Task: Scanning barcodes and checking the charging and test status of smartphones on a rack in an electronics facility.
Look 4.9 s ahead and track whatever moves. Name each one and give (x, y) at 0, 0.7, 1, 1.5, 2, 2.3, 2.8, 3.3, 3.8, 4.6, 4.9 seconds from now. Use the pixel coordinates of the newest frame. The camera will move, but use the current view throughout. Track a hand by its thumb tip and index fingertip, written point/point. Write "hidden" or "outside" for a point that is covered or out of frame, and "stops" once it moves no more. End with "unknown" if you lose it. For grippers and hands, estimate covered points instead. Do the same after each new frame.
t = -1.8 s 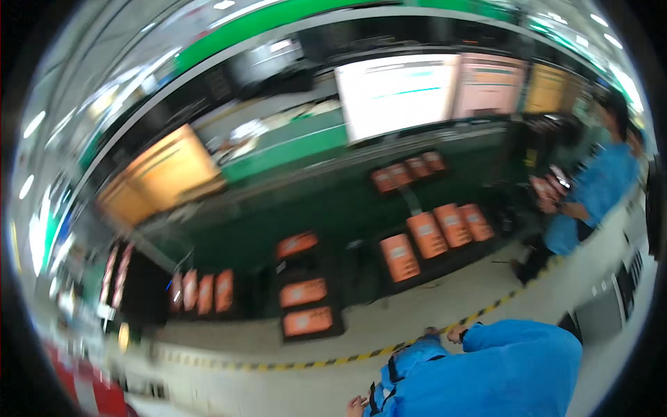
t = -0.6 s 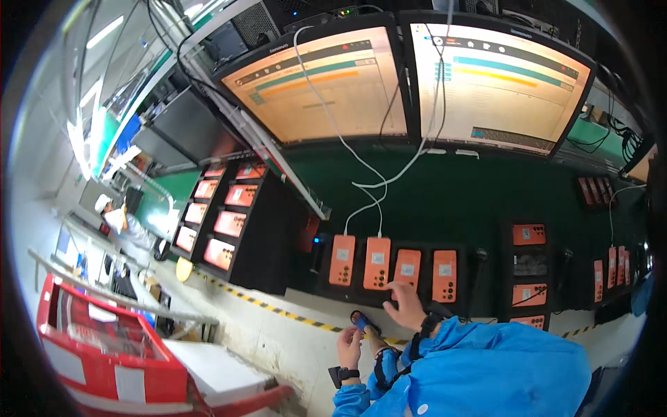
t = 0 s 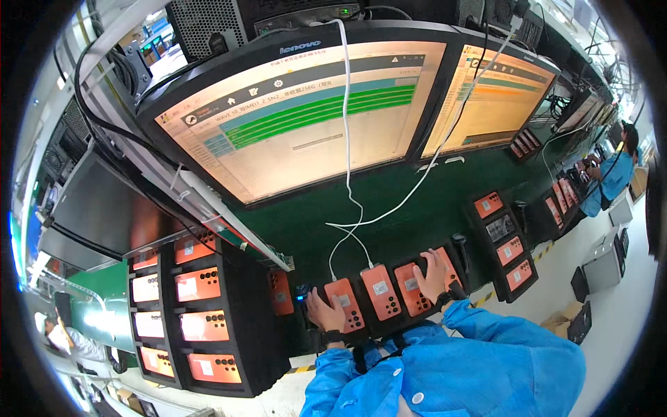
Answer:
white USB cable: (348, 172) (348, 172) (307, 152) (320, 150) (335, 160) (306, 172) (327, 175) (311, 179) (302, 184) (310, 183) (316, 184)
left hand: (334, 297)/(317, 290) (333, 284)/(322, 281) (326, 272)/(326, 280) (331, 281)/(326, 276) (312, 287)/(313, 293) (289, 281)/(292, 287) (325, 326)/(320, 334) (322, 325)/(320, 333) stops
right hand: (417, 268)/(424, 256) (440, 270)/(450, 257) (433, 271)/(444, 259) (434, 270)/(445, 258) (438, 271)/(449, 257) (437, 269)/(447, 256) (441, 271)/(451, 258) (436, 271)/(446, 259) (436, 270)/(446, 258) (366, 276)/(375, 265) (356, 269)/(366, 270)

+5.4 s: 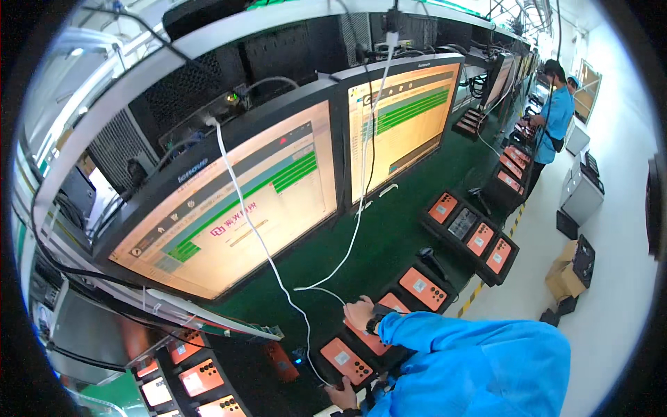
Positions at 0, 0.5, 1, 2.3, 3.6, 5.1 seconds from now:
black foam tray of four orange phones: (382, 326) (389, 324) (346, 278) (344, 220) stops
white USB cable: (269, 259) (314, 254) (283, 216) (293, 251) (301, 261) (283, 254)
white USB cable: (362, 198) (402, 169) stops
black barcode scanner with blue light: (300, 359) (300, 359) hidden (340, 375) (299, 355) (299, 355)
orange smartphone: hidden hidden (333, 355) (333, 355) (346, 361) (335, 352)
left hand: (343, 376)/(332, 384) (361, 380)/(350, 389) (297, 317)/(293, 324) (350, 370)/(332, 371) (353, 360)/(346, 355) (398, 295)/(393, 292)
right hand: (343, 313)/(350, 310) (428, 287)/(434, 279) (403, 239)/(402, 236) (344, 341)/(346, 347) (346, 354)/(346, 351) (439, 285)/(435, 279)

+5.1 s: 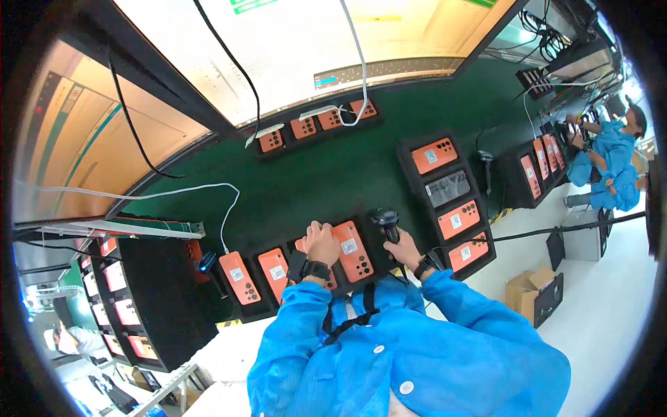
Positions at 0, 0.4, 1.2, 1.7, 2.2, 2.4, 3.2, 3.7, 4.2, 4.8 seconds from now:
white USB cable: (364, 73) (364, 73) (576, 134) (299, 130) (311, 160) (309, 159) (272, 168) hidden hidden hidden
black barcode scanner: (388, 224) (381, 204) (381, 204) (381, 204) (381, 204) (381, 204) (381, 204) (381, 204) hidden hidden
orange smartphone: (352, 251) (352, 251) (355, 250) (359, 267) (361, 269) (361, 269) (352, 241) stops
left hand: (332, 237)/(328, 231) (342, 241)/(336, 230) (349, 230)/(342, 223) (354, 265)/(354, 253) (357, 268)/(356, 255) (357, 267)/(356, 255) (383, 269)/(385, 263) (494, 297)/(493, 293) (543, 245)/(543, 242) (540, 168)/(532, 154)
right hand: (384, 246)/(386, 235) (348, 140)/(362, 108) (424, 311)/(424, 310) (391, 218)/(387, 220) (360, 252)/(356, 247) (362, 257)/(359, 250) (430, 339)/(428, 338) (469, 315)/(466, 315) (501, 283)/(497, 284) (567, 171)/(564, 168)

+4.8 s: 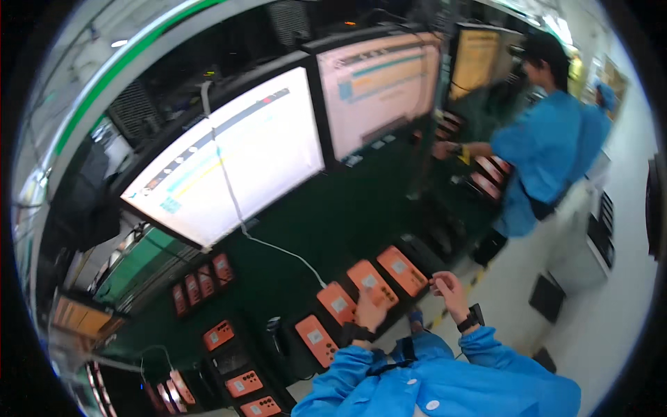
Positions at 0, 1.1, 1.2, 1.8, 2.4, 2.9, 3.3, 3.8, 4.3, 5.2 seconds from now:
white USB cable: (239, 214) (239, 214) (239, 214) (239, 214) (208, 222) (204, 228) (206, 237) (223, 237) (239, 225) (270, 219)
orange smartphone: (372, 285) (384, 282) (383, 282) (378, 288) (380, 291) (379, 291) (375, 297) (366, 286) (379, 297) (367, 283)
thin black USB cable: hidden (369, 226) (369, 225) (393, 255) (390, 261) (391, 260) (383, 269) hidden hidden hidden
left hand: (384, 299)/(367, 285) (372, 298)/(398, 287) (371, 299)/(397, 288) (366, 302)/(381, 293) (326, 290)/(326, 295) (331, 303)/(332, 301) (330, 307)/(336, 306) (375, 299)/(363, 297) (379, 299)/(371, 290) (289, 340)/(281, 342)
right hand: (439, 280)/(435, 276) (379, 245)/(368, 253) (377, 244)/(368, 253) (387, 268)/(384, 256) (382, 278)/(385, 275) (380, 278)/(387, 277) (373, 285)/(380, 281) (381, 266)/(381, 271) (371, 277)/(366, 269) (381, 262)/(376, 274)

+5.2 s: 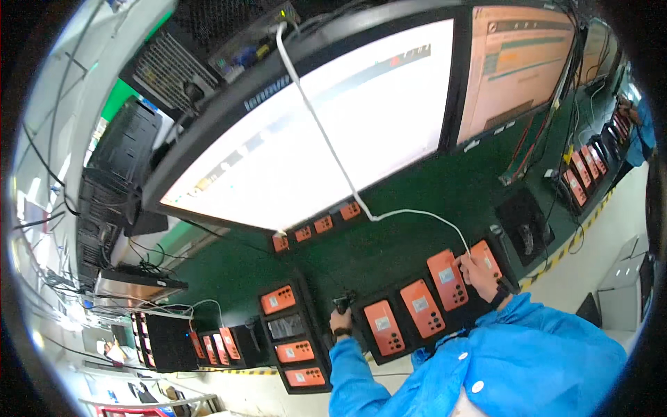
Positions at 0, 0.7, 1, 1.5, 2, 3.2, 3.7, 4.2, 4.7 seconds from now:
white USB cable: (354, 193) (308, 208) (300, 215) (326, 203) (351, 189) (307, 216) (391, 209) stops
black barcode scanner: (342, 308) (427, 303) (423, 311) (403, 304) (340, 307) (342, 312) stops
orange smartphone: (447, 279) (447, 279) (447, 279) (443, 280) (462, 290) (439, 308) (443, 274) (448, 283) (448, 283)
left hand: (347, 310)/(339, 310) (442, 312)/(438, 312) (434, 324)/(431, 323) (403, 322)/(396, 316) (340, 315)/(329, 308) (446, 322)/(424, 302) (454, 285)/(431, 277) (414, 326)/(412, 319) (401, 391)/(400, 386)
right hand: (464, 254)/(456, 266) (455, 245)/(451, 253) (443, 251)/(445, 248) (427, 250)/(436, 249) (464, 214)/(464, 239) (448, 286)/(446, 283) (484, 259)/(479, 257) (514, 342)/(515, 340) (488, 300)/(485, 298)

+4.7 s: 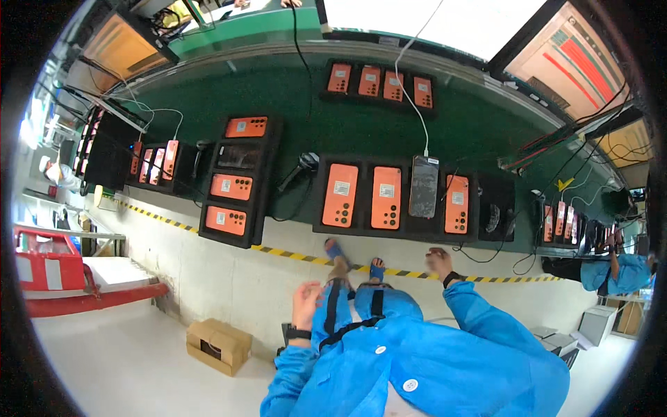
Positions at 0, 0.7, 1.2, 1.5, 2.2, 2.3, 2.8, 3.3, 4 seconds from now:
left hand: (317, 288)/(317, 283) (210, 319)/(212, 314) (180, 311)/(184, 309) (157, 288)/(162, 287) (143, 197)/(145, 195) (144, 189)/(145, 187) (153, 179)/(152, 168) (152, 158)/(150, 151) (139, 168)/(140, 159)
right hand: (430, 255)/(428, 252) (276, 274)/(281, 270) (204, 258)/(208, 259) (172, 236)/(176, 235) (204, 215)/(209, 218) (181, 202)/(186, 205) (167, 172)/(171, 166) (153, 167)/(157, 164) (145, 154)/(150, 156)

